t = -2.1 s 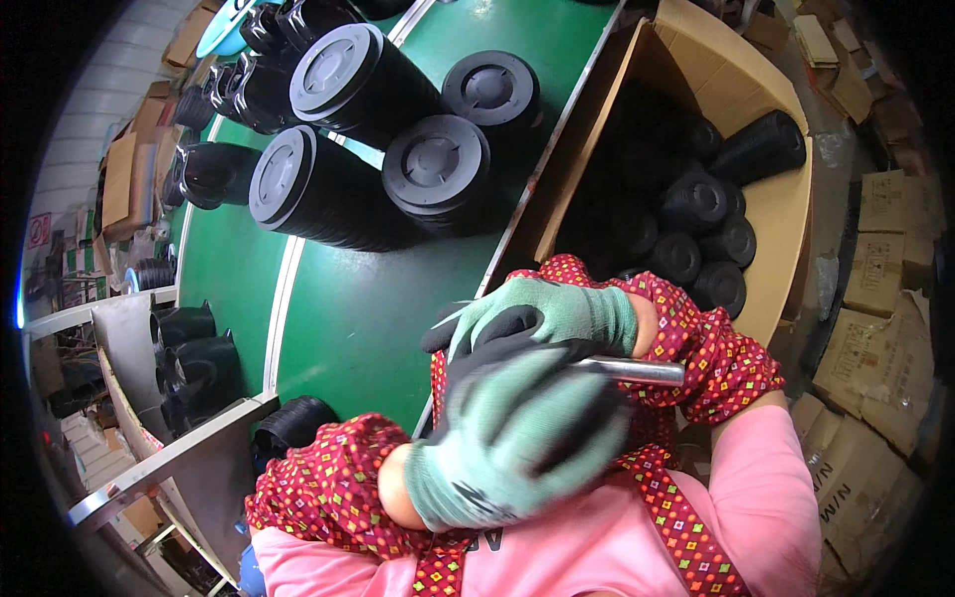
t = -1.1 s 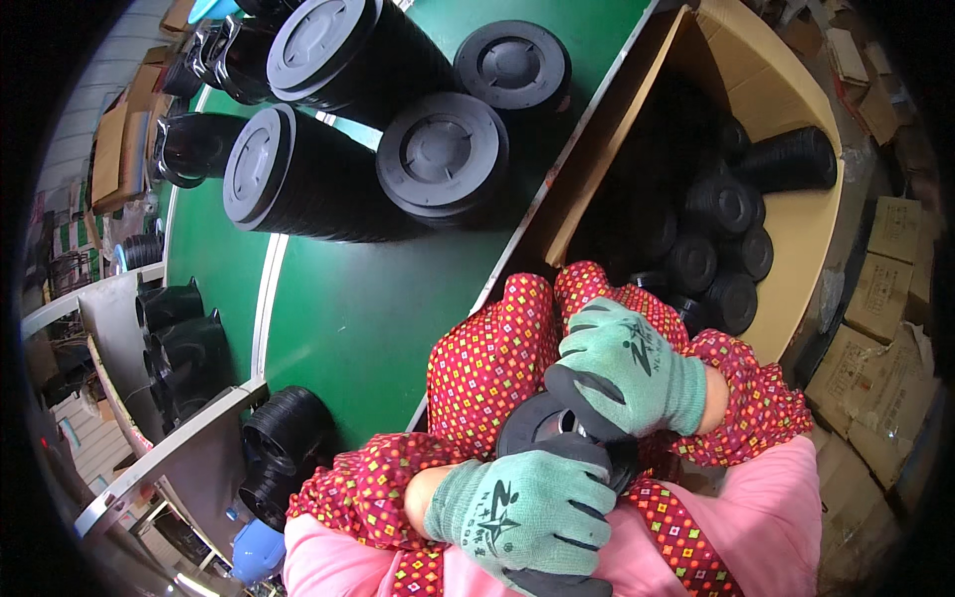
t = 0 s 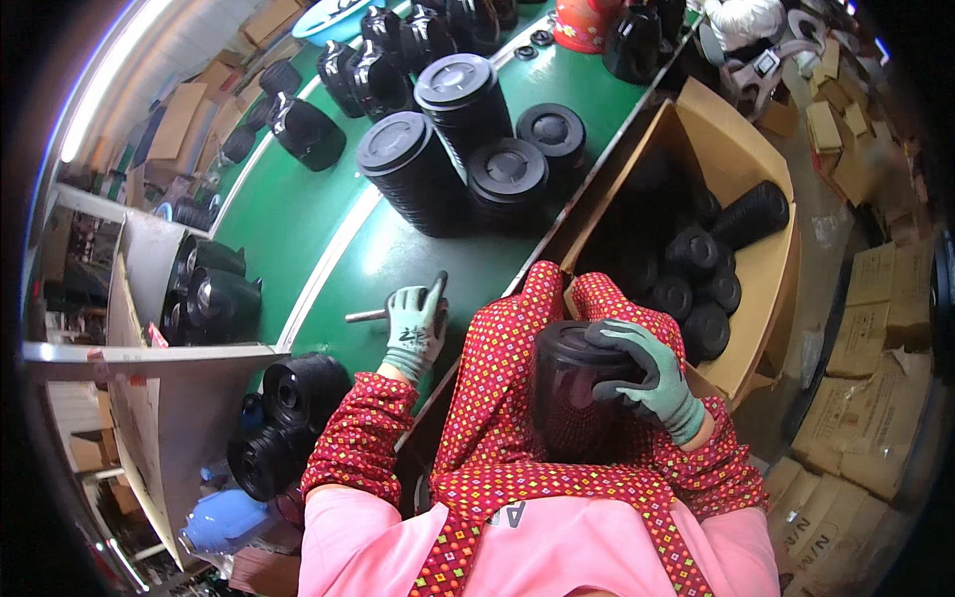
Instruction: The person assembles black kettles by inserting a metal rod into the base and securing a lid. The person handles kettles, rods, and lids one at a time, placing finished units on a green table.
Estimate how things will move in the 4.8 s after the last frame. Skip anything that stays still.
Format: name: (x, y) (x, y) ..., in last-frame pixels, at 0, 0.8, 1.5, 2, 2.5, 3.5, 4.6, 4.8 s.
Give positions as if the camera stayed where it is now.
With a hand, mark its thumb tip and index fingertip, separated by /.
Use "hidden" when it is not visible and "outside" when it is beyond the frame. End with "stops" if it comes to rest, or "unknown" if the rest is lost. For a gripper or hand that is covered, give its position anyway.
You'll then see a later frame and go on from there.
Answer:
glossy black kettle: (582, 391) (330, 218) (341, 132) stops
glossy black kettle: (224, 306) (224, 306) (224, 306) (228, 288) (391, 318) (433, 354) (517, 403) (521, 424)
round black base lid: (507, 167) (507, 167) (507, 167) (507, 167) (507, 167) (508, 172) (616, 402) (602, 451)
left hand: (444, 317)/(443, 275) (334, 262)/(340, 254) (303, 203)/(258, 213) (240, 273)/(221, 275) (390, 373)/(382, 353) (429, 349)/(446, 322) (520, 392)/(539, 349) (538, 401)/(560, 361)
right hand: (593, 396)/(597, 334) (480, 347)/(472, 315) (493, 365)/(473, 344) (483, 355)/(466, 337) (438, 281)/(432, 239) (493, 228)/(502, 170) (588, 481)/(602, 342) (587, 512)/(588, 434)

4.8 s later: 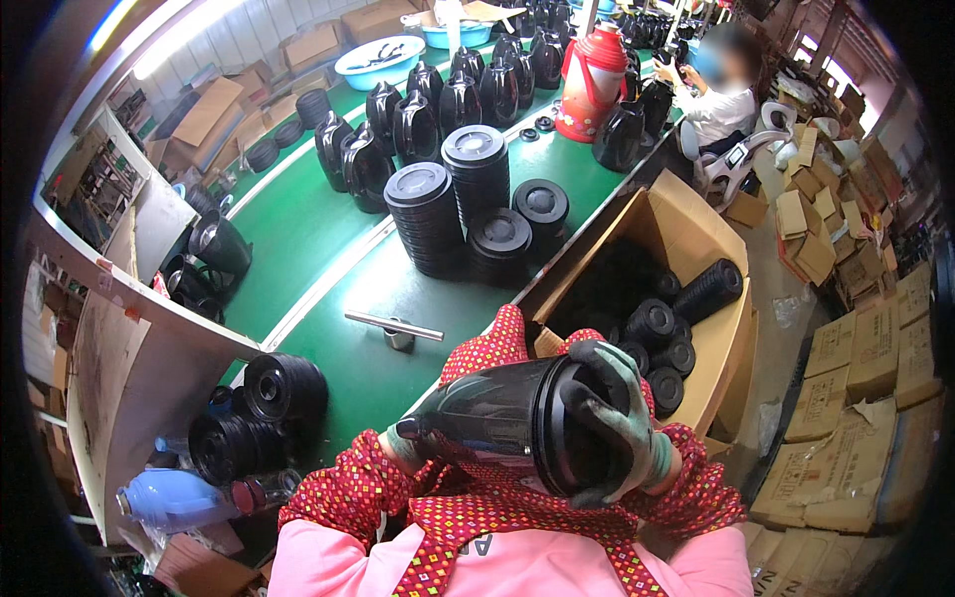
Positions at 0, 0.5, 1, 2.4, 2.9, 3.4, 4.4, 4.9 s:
glossy black kettle: (500, 418) (517, 395) (495, 422) (509, 453) (508, 429) (517, 424) (520, 404) (528, 403)
round black base lid: (575, 425) (627, 381) (584, 451) (613, 457) (603, 415) (614, 429) (617, 415) (629, 412)
left hand: (511, 414)/(530, 386) (473, 372)/(441, 313) (498, 396)/(520, 372) (451, 426)/(428, 368) (477, 428)/(465, 378) (478, 425)/(483, 383) (470, 372)/(464, 322) (479, 380)/(469, 330)
right hand: (560, 500)/(565, 399) (595, 429)/(608, 323) (558, 507)/(562, 431) (579, 495)/(615, 396) (582, 454)/(597, 358) (586, 491)/(605, 376) (608, 418)/(594, 353) (642, 437)/(607, 351)

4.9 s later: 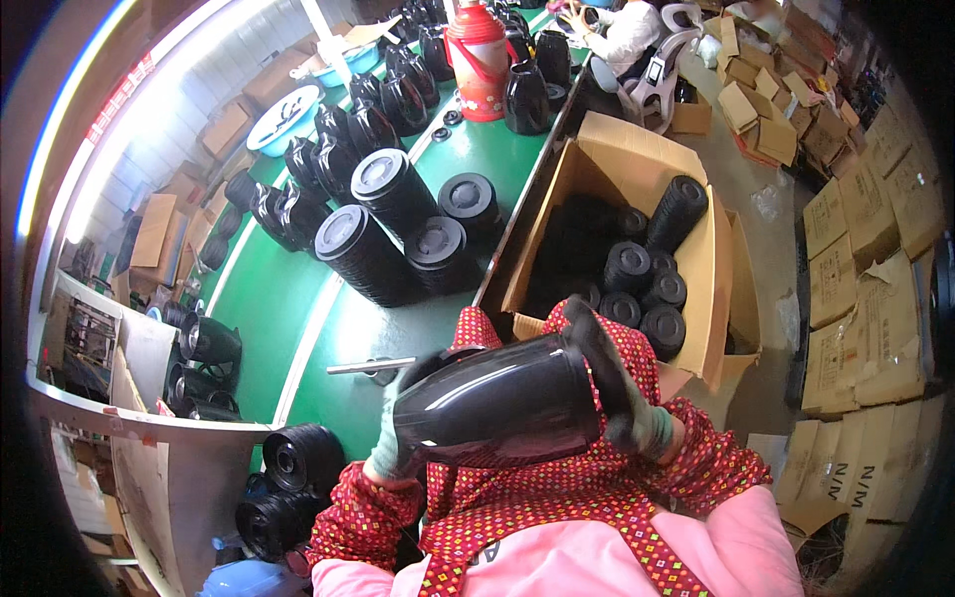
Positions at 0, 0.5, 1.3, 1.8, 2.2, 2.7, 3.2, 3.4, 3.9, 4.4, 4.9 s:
metal T-handle wrench: (375, 367) (375, 367) (375, 367) (375, 367) (375, 367) (375, 367) (380, 364) (383, 352) (480, 264) (505, 275) (503, 285)
glossy black kettle: (495, 403) (490, 393) (475, 392) (468, 380) (471, 378) (563, 369) (531, 424) (514, 399) (522, 368) (498, 346) (494, 349)
round black base lid: (588, 385) (567, 379) (560, 372) (576, 343) (588, 319) (602, 290) (524, 379) (509, 370) (521, 362) (498, 349) (495, 352)
left hand: (452, 393)/(435, 348) (466, 386)/(464, 346) (414, 363)/(425, 349) (446, 442)/(429, 356) (488, 429)/(488, 382) (506, 468)/(502, 417) (361, 386)/(363, 346) (369, 385)/(370, 355) (480, 354)/(488, 294) (601, 351)/(596, 324) (588, 384)/(586, 361)
right hand: (615, 404)/(560, 326) (581, 412)/(552, 327) (569, 360)/(550, 318) (515, 425)/(471, 373) (521, 417)/(481, 383) (617, 308)/(600, 303) (512, 382)/(512, 364) (523, 368)/(506, 355) (496, 315)/(486, 309) (506, 334)/(487, 332) (496, 349)/(486, 346)

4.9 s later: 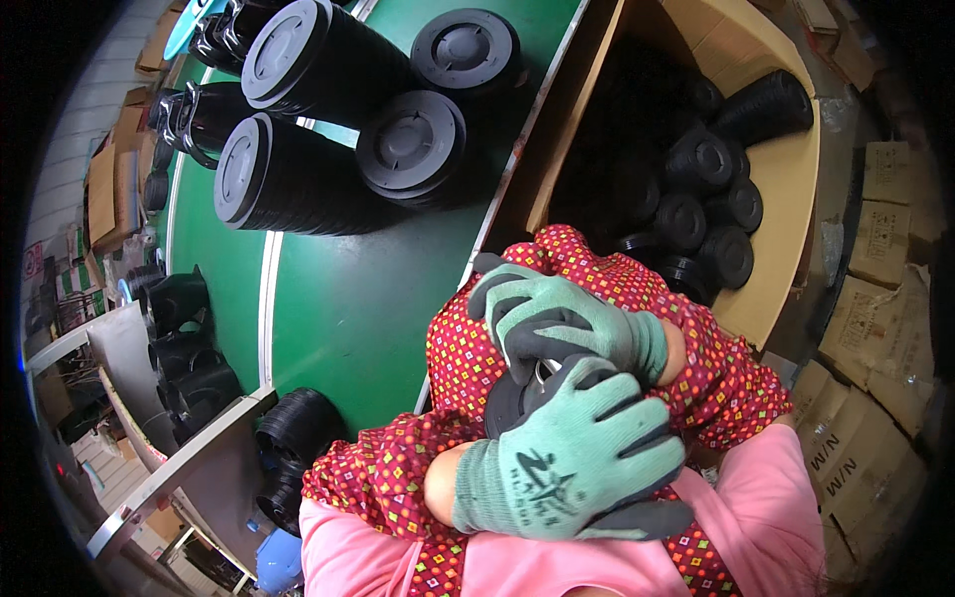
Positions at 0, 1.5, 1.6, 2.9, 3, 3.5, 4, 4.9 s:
metal T-handle wrench: (548, 373) (491, 411) (488, 420) (553, 320) (554, 330) (402, 556) (358, 347) (247, 494)
glossy black kettle: (519, 403) (562, 393) (562, 393) (562, 393) (562, 393) (562, 393) (569, 420) (208, 219)
round black base lid: (519, 400) (579, 414) (579, 414) (579, 414) (579, 414) (579, 414) (564, 384) hidden
left hand: (650, 505)/(660, 458) (552, 383)/(570, 324) (558, 405)/(579, 352) (635, 536)/(637, 499) (625, 544)/(608, 515) (569, 417)/(594, 351) (424, 307)/(398, 259) (216, 239)/(227, 234)
right hand: (521, 368)/(504, 355) (612, 352)/(581, 312) (607, 339)/(579, 316) (559, 352)/(551, 334) (562, 355)/(561, 335) (584, 260)/(566, 225) (600, 413)/(602, 339) (458, 377)/(429, 360)

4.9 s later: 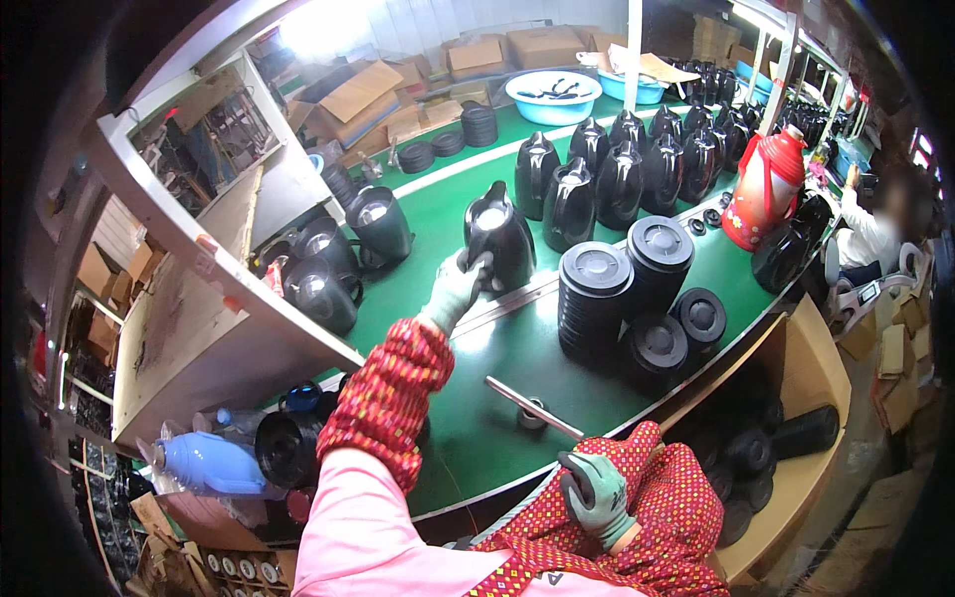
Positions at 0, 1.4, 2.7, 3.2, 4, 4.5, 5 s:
glossy black kettle: (500, 242) (521, 221) stops
glossy black kettle: (379, 227) (566, 415) (546, 464) (600, 510) (602, 534) (605, 506) (599, 505)
round black base lid: (658, 340) (658, 340) (648, 415) (689, 541) (701, 555) (712, 558) (695, 557)
left hand: (487, 256)/(487, 261) (524, 487)/(529, 468) (579, 475)/(604, 451) (590, 523)/(617, 499) (570, 527)/(594, 501) (580, 475)/(585, 459) (578, 513)/(593, 470)
right hand: (567, 483)/(566, 458) (579, 429)/(580, 388) (630, 449)/(664, 382) (656, 581)/(703, 486) (722, 488)/(663, 492) (724, 546)/(696, 479) (723, 547)/(704, 483)

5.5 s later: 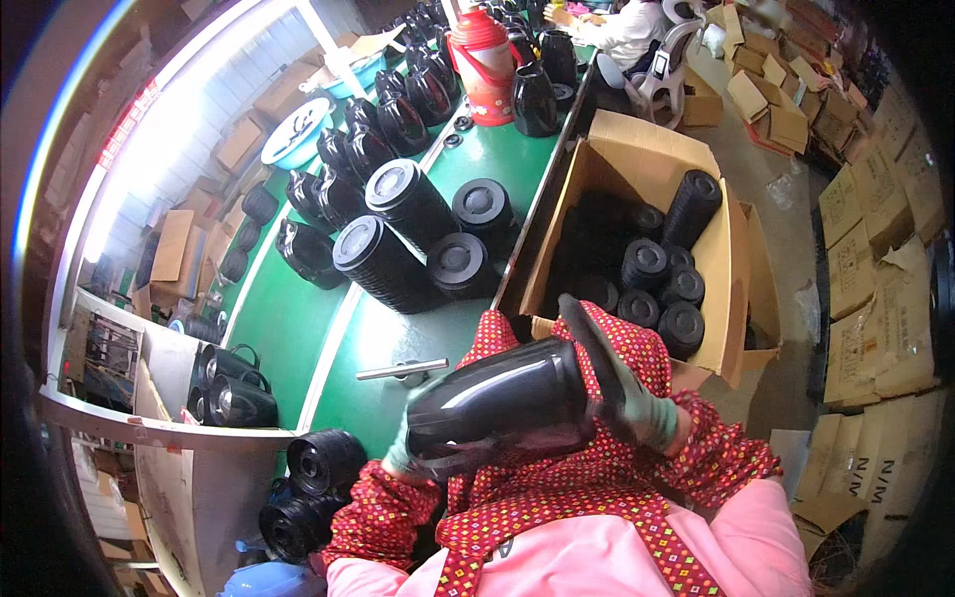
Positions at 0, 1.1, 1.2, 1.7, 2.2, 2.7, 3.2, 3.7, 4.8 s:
metal T-handle wrench: (406, 370) (406, 370) (406, 370) (406, 370) (406, 370) (428, 364) (536, 338) hidden hidden
glossy black kettle: (498, 406) (496, 402) (496, 396) (532, 377) (564, 419) (535, 402) (565, 377) hidden hidden
round black base lid: (582, 391) (569, 385) (575, 370) (571, 317) (550, 373) (529, 376) hidden hidden hidden
left hand: (461, 397)/(465, 373) (508, 419)/(513, 397) (513, 411)/(517, 388) (509, 408)/(497, 388) (430, 390)/(407, 341) (403, 393)/(406, 358) (533, 376)/(553, 335) (592, 369)/(602, 338) (565, 365)/(540, 289)
right hand: (585, 388)/(554, 328) (553, 453)/(531, 357) (563, 411)/(547, 327) (558, 305)/(545, 309) (559, 358)/(568, 362) (550, 377)/(548, 367) (506, 329)/(500, 330) (501, 352)/(495, 357) (515, 353)/(506, 339)

